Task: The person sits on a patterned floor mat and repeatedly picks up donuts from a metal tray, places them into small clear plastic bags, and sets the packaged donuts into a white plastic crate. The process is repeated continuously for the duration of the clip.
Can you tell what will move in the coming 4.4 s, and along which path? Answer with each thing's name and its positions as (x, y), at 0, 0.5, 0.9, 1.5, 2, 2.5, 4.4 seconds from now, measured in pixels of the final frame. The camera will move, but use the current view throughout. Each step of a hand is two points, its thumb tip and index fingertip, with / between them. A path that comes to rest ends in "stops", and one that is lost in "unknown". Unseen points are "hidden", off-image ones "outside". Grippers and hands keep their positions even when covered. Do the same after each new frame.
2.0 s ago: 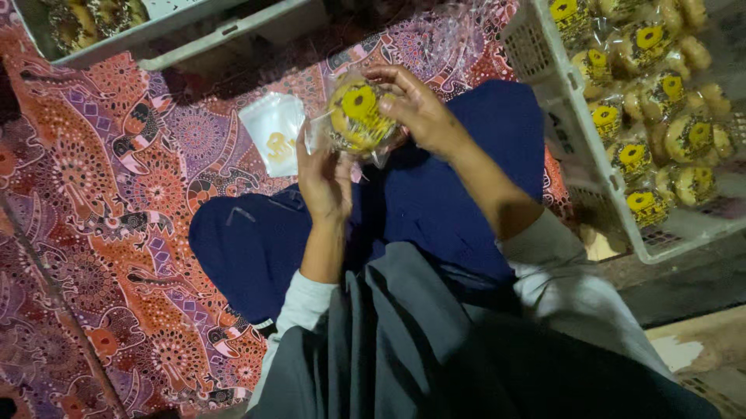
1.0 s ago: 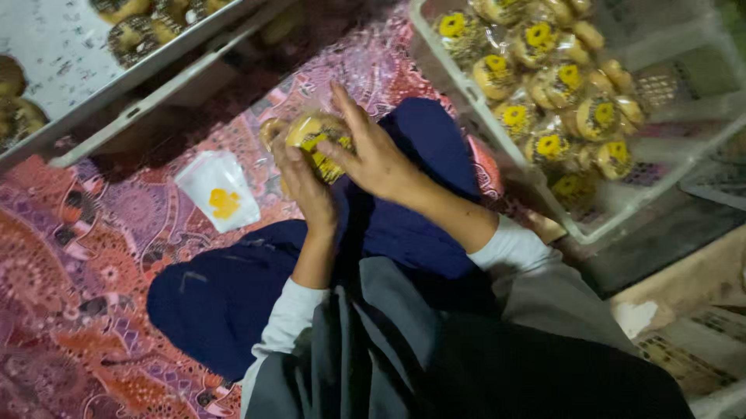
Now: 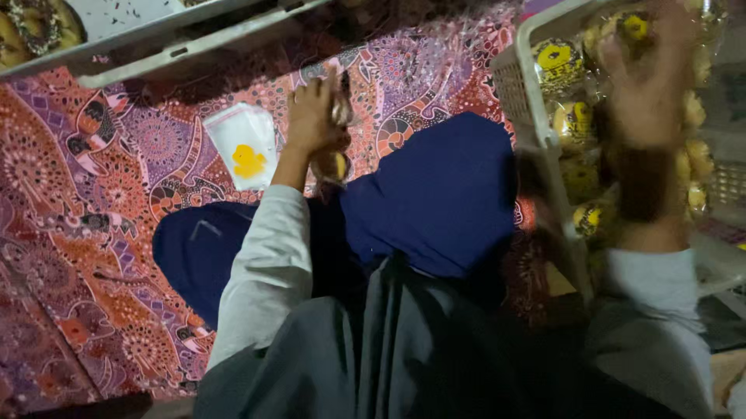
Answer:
stack of bagged donuts: (627, 31) (672, 25) stops
bagged sprinkle donut: (338, 105) (385, 144) (409, 149) hidden hidden hidden hidden
clear bag with yellow logo: (242, 147) (242, 147) (242, 147) (242, 147) (253, 141) (220, 165) outside
left hand: (348, 133)/(333, 70) (356, 112)/(399, 112) (383, 99)/(444, 115) (247, 130)/(238, 129) (252, 135)/(249, 129) (247, 140)/(244, 133) (160, 132)/(166, 110)
right hand: (631, 39)/outside (409, 170)/(400, 90) (422, 173)/(414, 101) (680, 54)/(733, 27) (707, 40)/(731, 5) (669, 26)/(689, 7) (194, 32)/outside

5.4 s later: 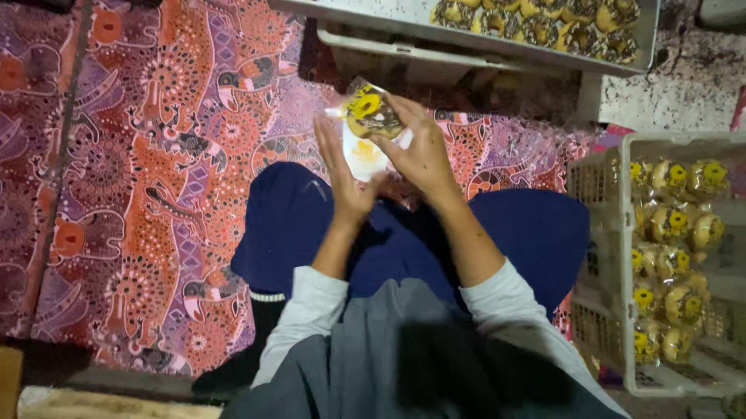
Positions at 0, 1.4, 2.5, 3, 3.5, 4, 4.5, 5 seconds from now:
bagged donut: (435, 187) (435, 187) (435, 187) (435, 187) (435, 187) (435, 187) (442, 176) (499, 205)
chocolate sprinkle donut: (374, 114) (316, 228) (318, 261) (320, 262) (311, 239) (363, 217) (557, 259) (511, 226)
clear bag with yellow logo: (368, 108) (312, 214) (317, 246) (322, 246) (310, 233) (362, 215) (557, 257) (509, 226)
left hand: (384, 165)/(347, 119) (277, 216)/(271, 201) (296, 229)/(301, 231) (303, 231)/(307, 232) (273, 225)/(277, 229) (347, 230)/(345, 228) (437, 182)/(460, 157) (483, 175)/(503, 188)
right hand: (375, 141)/(384, 94) (322, 228)/(314, 207) (361, 165)/(355, 160) (356, 167)/(357, 164) (326, 217)/(328, 216) (372, 219)/(377, 189) (573, 284)/(568, 261) (503, 250)/(549, 201)

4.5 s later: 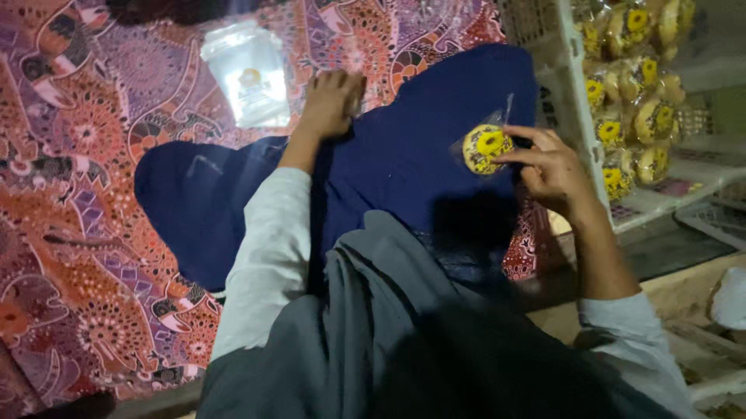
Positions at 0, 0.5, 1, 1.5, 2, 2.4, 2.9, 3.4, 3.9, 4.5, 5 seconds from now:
bagged donut: (352, 105) (398, 119) (396, 121) (393, 123) (391, 125) hidden hidden hidden hidden hidden hidden
chocolate sprinkle donut: (487, 149) (422, 138) (412, 151) (398, 135) (363, 135) (395, 108) (466, 118) (689, 58) (688, 34) (645, 29) (645, 29)
clear bag with yellow logo: (487, 147) (422, 138) (412, 151) (398, 135) (364, 132) (395, 108) (466, 118) (689, 58) (688, 34) (645, 29) (645, 29)
clear bag with yellow logo: (248, 76) (248, 76) (248, 76) (248, 76) (248, 76) (248, 76) (248, 76) (248, 76) (248, 76) (241, 100) (219, 90)
left hand: (350, 114)/(361, 74) (365, 91)/(403, 93) (405, 159)/(414, 114) (348, 144)/(390, 103) (354, 130)/(375, 102) (327, 102)/(371, 88) (425, 98)/(459, 108) (326, 129)/(325, 132) (223, 86)/(218, 82) (214, 81)/(217, 81) (223, 83)/(221, 79)
right hand: (513, 169)/(497, 147) (415, 168)/(433, 94) (426, 113)/(419, 97) (414, 102)/(413, 91) (457, 88)/(461, 64) (397, 148)/(404, 56) (466, 146)/(478, 87) (670, 55)/(729, 15) (661, 49)/(682, 23) (273, 104)/(251, 66) (217, 56)/(228, 13)

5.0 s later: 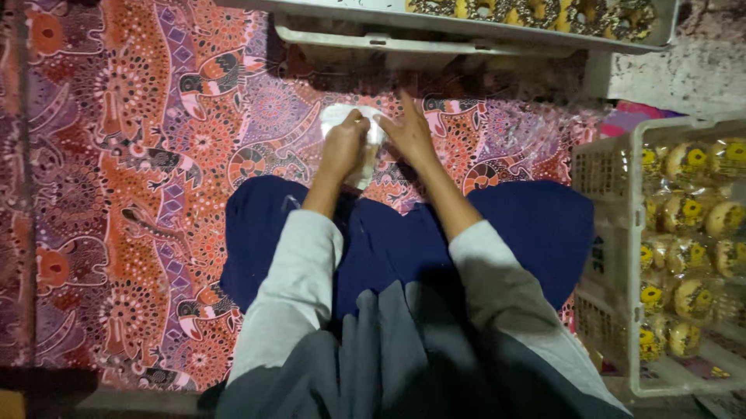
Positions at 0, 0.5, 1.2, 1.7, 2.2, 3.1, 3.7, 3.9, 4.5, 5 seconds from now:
clear bag with yellow logo: (361, 142) (349, 150) (280, 108) (268, 108) (316, 183) (307, 237) (303, 260) (315, 253) (330, 205) (416, 160)
chocolate sprinkle donut: hidden hidden hidden (320, 125) (336, 175) (320, 235) (311, 264) (321, 255) (330, 202) (414, 163)
left hand: (365, 137)/(365, 134) (344, 126)/(339, 113) (261, 113)/(281, 106) (249, 121)/(264, 94) (362, 223)/(336, 190) (296, 250)/(298, 242) (264, 260)/(277, 240) (279, 255)/(294, 244) (320, 226)/(318, 225) (360, 130)/(362, 125)
right hand: (377, 119)/(400, 93) (359, 142)/(351, 126) outside (333, 151)/(339, 110) (343, 195)/(335, 154) (307, 235)/(289, 215) (327, 243)/(316, 229) (327, 234)/(326, 232) (359, 202)/(361, 191) (420, 141)/(426, 126)

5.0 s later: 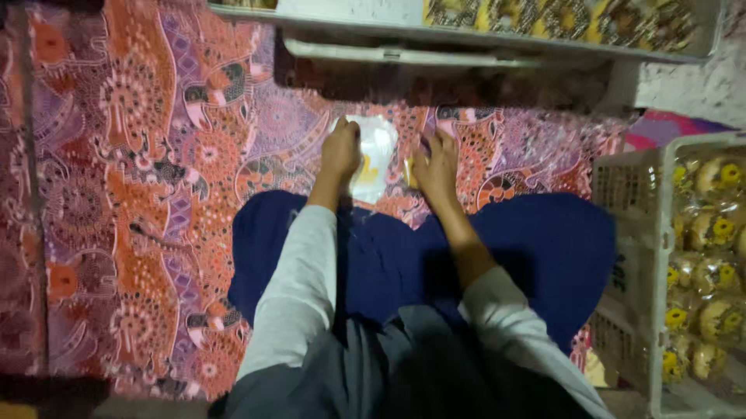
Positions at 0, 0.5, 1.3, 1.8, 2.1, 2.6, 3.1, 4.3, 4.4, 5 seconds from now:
clear bag with yellow logo: (371, 157) (353, 149) (324, 125) (291, 141) (279, 131) (279, 120) (313, 188) (286, 253) (287, 254) (276, 266)
chocolate sprinkle donut: hidden hidden hidden outside (318, 15) (307, 160) (326, 200) (290, 273) (287, 270) (276, 268)
left hand: (356, 136)/(357, 131) (339, 126)/(319, 100) (315, 137)/(286, 107) (258, 131)/(272, 125) (246, 131)/(265, 119) (267, 129)/(290, 99) (370, 237)/(334, 203) (268, 274)/(259, 256) (275, 274)/(252, 256) (251, 271)/(255, 282)
right hand: (419, 149)/(426, 133) (359, 130)/(364, 125) (339, 155)/(331, 134) (308, 15)/outside (317, 38)/outside (321, 181)/(324, 139) (345, 213)/(343, 173) (319, 262)/(308, 230) (316, 260)/(307, 234) (303, 247)/(307, 246)

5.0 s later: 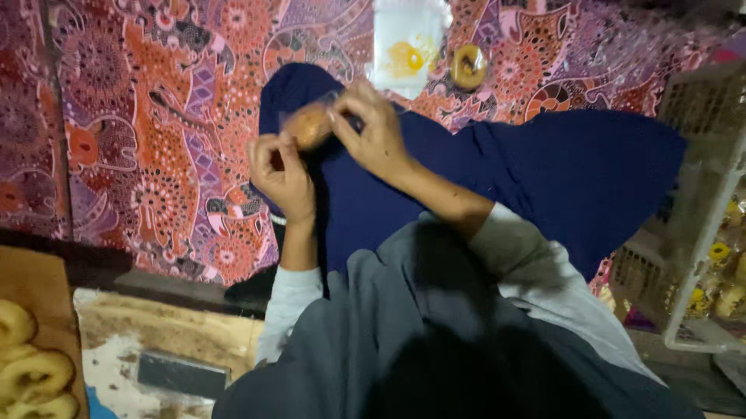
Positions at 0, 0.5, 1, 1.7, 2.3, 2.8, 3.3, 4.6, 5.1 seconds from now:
clear bag with yellow logo: (310, 125) (468, 58) (483, 66) (508, 81) stops
chocolate sprinkle donut: (310, 125) (468, 58) (483, 66) (508, 81) stops
clear bag with yellow logo: (408, 47) (408, 47) (431, 34) (420, 62) outside outside (323, 7) (344, 166) (349, 153)
chocolate sprinkle donut: hidden hidden hidden hidden hidden hidden hidden (349, 185) (359, 174)
left hand: (282, 134)/(286, 150) (425, 43)/(411, 33) (433, 40)/(432, 27) (380, 81)/(378, 78) (429, 62)/(423, 49) outside outside (322, 162)/(330, 156) (318, 156)/(320, 145)
right hand: (338, 118)/(343, 117) (476, 50)/(481, 31) (484, 45)/(451, 59) (416, 84)/(432, 41) (443, 66)/(456, 16) outside unknown

